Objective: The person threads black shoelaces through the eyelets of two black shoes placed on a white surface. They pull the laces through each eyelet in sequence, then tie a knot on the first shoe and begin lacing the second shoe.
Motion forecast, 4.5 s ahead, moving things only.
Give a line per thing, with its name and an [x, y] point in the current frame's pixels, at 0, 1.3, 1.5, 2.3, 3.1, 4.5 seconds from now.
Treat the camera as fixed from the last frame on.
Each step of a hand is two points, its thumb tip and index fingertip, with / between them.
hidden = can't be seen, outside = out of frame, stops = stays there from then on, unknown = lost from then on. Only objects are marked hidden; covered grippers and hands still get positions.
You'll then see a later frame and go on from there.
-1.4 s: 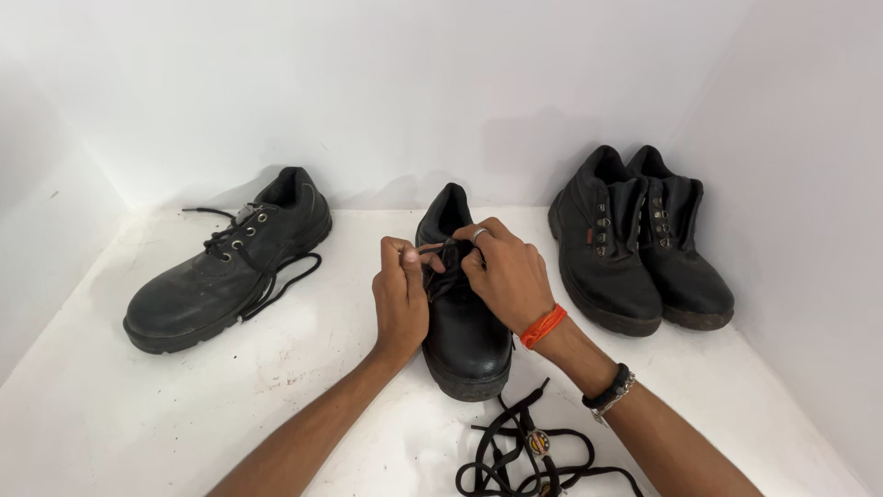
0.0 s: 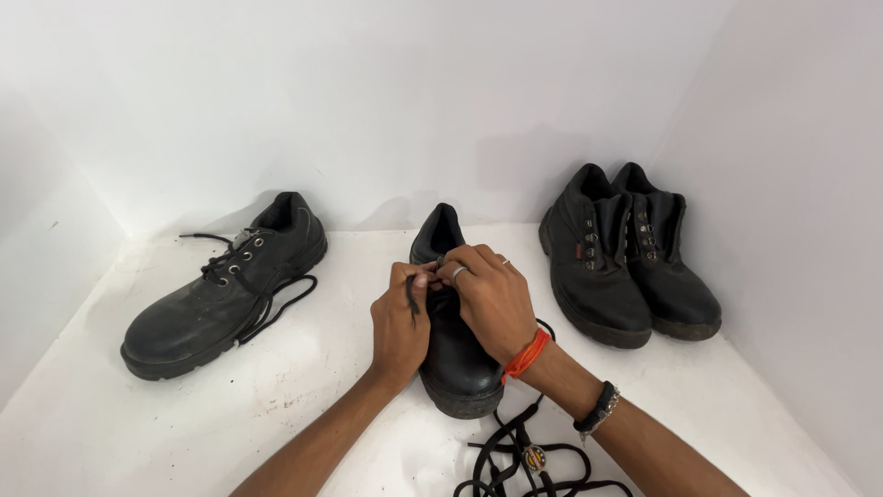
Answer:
black round shoelace: [425, 280] [423, 299] [424, 300] [389, 286] [394, 284] [392, 277]
left hand: [426, 272]/[430, 276] [444, 282]/[450, 269] [443, 282]/[450, 270] [373, 259]/[365, 247] [406, 283]/[378, 235] [403, 263]/[404, 278]
right hand: [454, 277]/[445, 275] [455, 276]/[463, 253] [460, 276]/[460, 253] [470, 269]/[465, 259] [468, 276]/[460, 268] [463, 296]/[453, 287]

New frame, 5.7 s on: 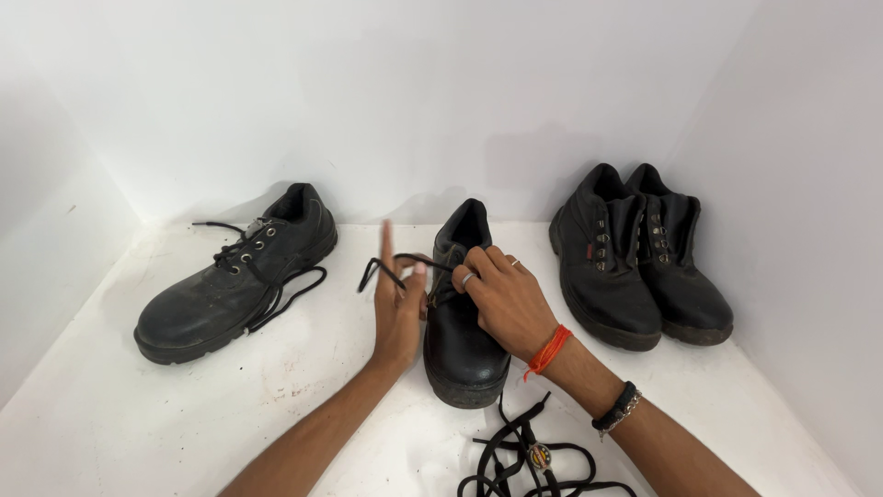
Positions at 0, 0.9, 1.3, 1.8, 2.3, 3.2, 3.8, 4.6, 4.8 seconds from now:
black round shoelace: [397, 268] [404, 280] [402, 273] [396, 282] [435, 284] [442, 286] [440, 295] [433, 307] [433, 306]
left hand: [422, 267]/[385, 227] [448, 285]/[432, 251] [411, 290]/[391, 230] [455, 295]/[456, 286] [448, 286]/[449, 283] [435, 274]/[438, 280] [448, 297]/[460, 285] [459, 299]/[467, 281] [459, 297]/[463, 284]
right hand: [484, 288]/[466, 285] [485, 292]/[466, 287] [487, 292]/[468, 291] [470, 298]/[463, 291] [482, 288]/[466, 273] [473, 280]/[465, 269] [468, 296]/[457, 287] [464, 306]/[463, 306] [464, 308]/[461, 307]

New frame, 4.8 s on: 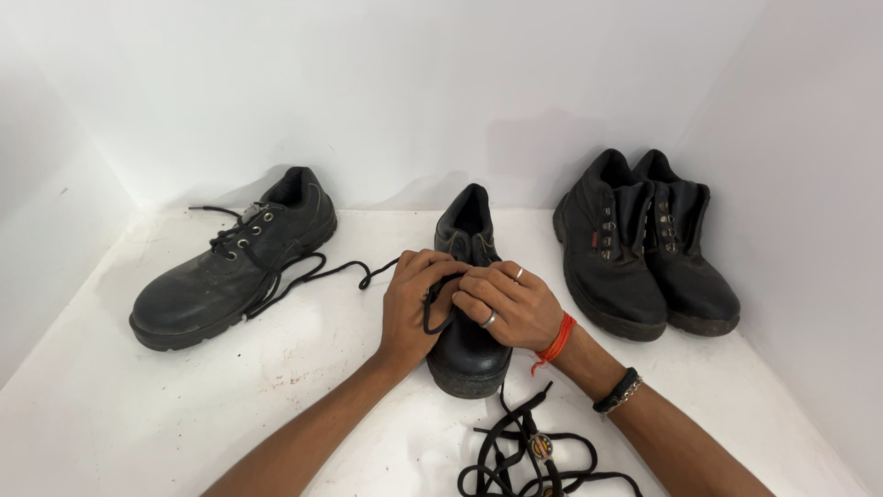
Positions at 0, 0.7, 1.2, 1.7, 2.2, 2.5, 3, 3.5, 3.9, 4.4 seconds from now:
black round shoelace: [432, 291] [439, 281] [434, 294] [444, 294] [438, 298] [436, 289] [430, 278] [436, 279] [444, 275] [448, 280]
left hand: [459, 282]/[463, 269] [438, 267]/[442, 261] [457, 283]/[465, 274] [441, 261]/[443, 270] [461, 290]/[467, 267] [433, 272]/[449, 261] [452, 268]/[419, 229] [438, 258]/[437, 252] [428, 258]/[426, 248] [437, 260]/[439, 260]
right hand: [464, 294]/[461, 292] [469, 272]/[468, 263] [465, 297]/[459, 294] [471, 280]/[466, 265] [474, 286]/[464, 280] [483, 269]/[480, 255] [472, 273]/[475, 267] [474, 270]/[479, 265] [514, 255]/[506, 266] [512, 256]/[506, 264]

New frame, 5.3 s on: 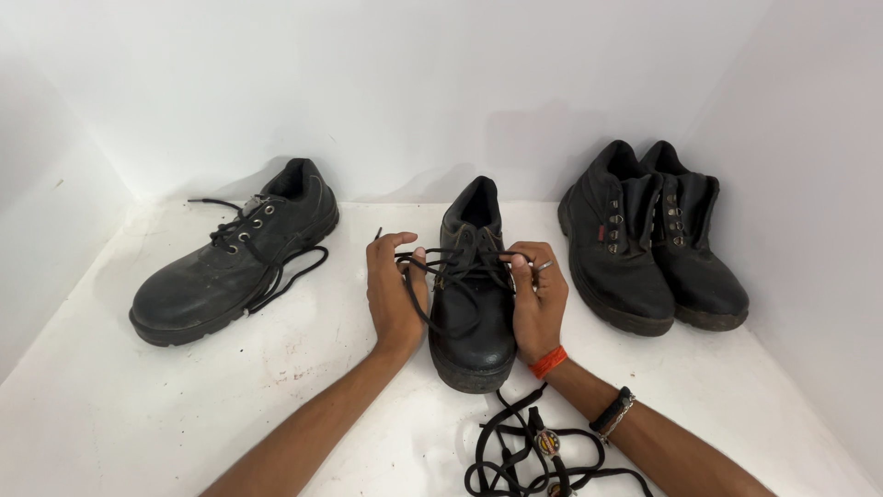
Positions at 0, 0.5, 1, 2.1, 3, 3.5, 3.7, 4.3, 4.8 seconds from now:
black round shoelace: [447, 272] [457, 274] [438, 263] [487, 263] [474, 266] [498, 287] [493, 286] [495, 286] [491, 295]
left hand: [420, 248]/[412, 237] [403, 292]/[442, 243] [386, 257]/[382, 224] [479, 263]/[475, 261] [469, 273]/[471, 257] [482, 297]/[490, 287] [471, 279]/[474, 257] [462, 278]/[470, 272] [473, 279]/[465, 249]
right hand: [517, 254]/[504, 260] [504, 262]/[495, 266] [506, 261]/[498, 264] [512, 260]/[503, 267] [491, 273]/[486, 270] [479, 287]/[468, 259] [493, 279]/[479, 269] [477, 278]/[477, 252] [493, 281]/[483, 282]

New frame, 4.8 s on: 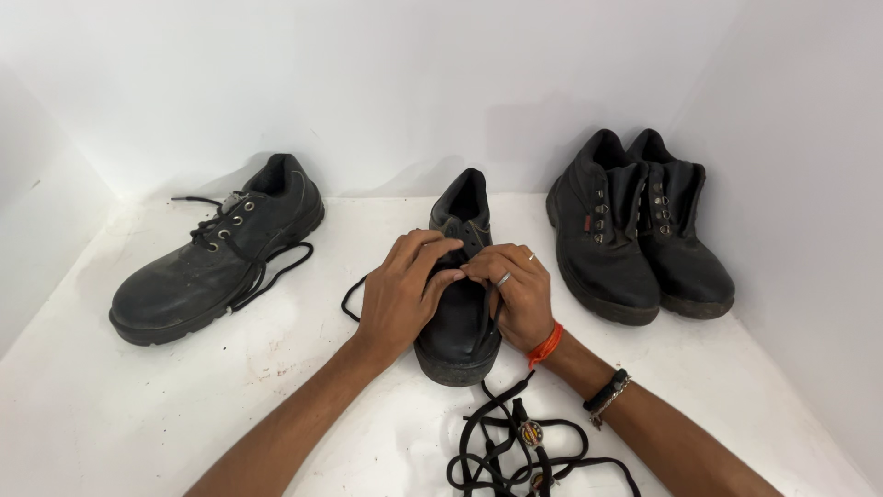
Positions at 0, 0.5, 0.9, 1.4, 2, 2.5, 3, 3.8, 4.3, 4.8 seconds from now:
black round shoelace: [480, 286] [478, 286] [484, 287] [490, 284] [484, 279] [483, 277] [484, 277] [509, 259] [473, 272] [467, 272]
left hand: [462, 271]/[453, 240] [451, 268]/[452, 252] [450, 266]/[458, 254] [447, 275]/[460, 268] [454, 263]/[442, 234] [453, 264]/[439, 235] [413, 260]/[419, 260] [448, 268]/[445, 263] [440, 257]/[436, 257] [435, 251]/[435, 256]
right hand: [482, 272]/[472, 272] [483, 278]/[467, 272] [468, 277]/[469, 272] [465, 270]/[458, 255] [468, 260]/[464, 251] [466, 264]/[463, 254] [469, 260]/[467, 254] [509, 244]/[503, 243] [496, 255]/[492, 242] [493, 251]/[476, 253]

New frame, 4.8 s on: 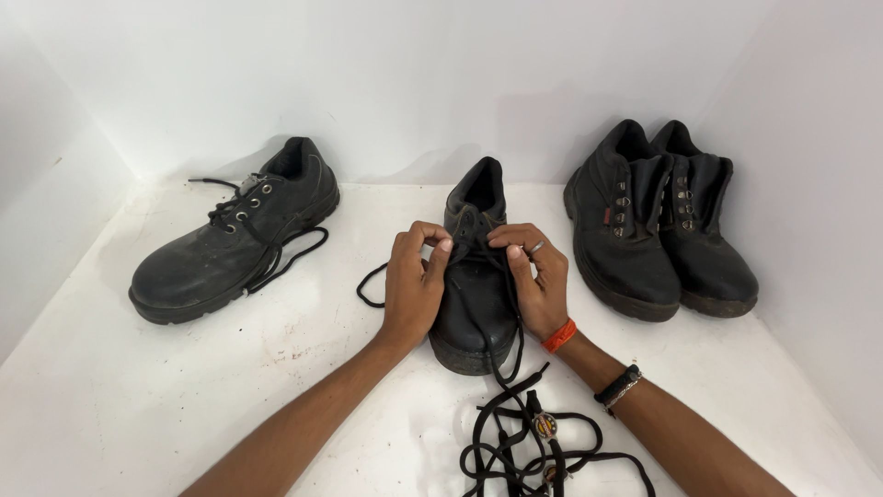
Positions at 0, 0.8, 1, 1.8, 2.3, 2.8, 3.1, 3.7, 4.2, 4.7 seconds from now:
black round shoelace: [483, 262] [463, 268] [443, 276] [463, 259] [461, 251] [461, 271] [461, 273] [443, 295] [448, 284] [392, 334]
left hand: [450, 240]/[450, 245] [464, 263]/[469, 244] [459, 271]/[473, 256] [467, 267]/[471, 237] [456, 263]/[465, 250] [458, 258]/[464, 246] [455, 257]/[464, 245] [450, 282]/[468, 255] [468, 251]/[465, 247] [477, 261]/[474, 251]
right hand: [510, 242]/[493, 243] [481, 255]/[477, 250] [459, 279]/[452, 276] [481, 252]/[477, 253] [479, 250]/[448, 229] [477, 253]/[480, 249] [486, 259]/[479, 247] [444, 279]/[439, 271] [482, 251]/[487, 247] [404, 319]/[423, 316]

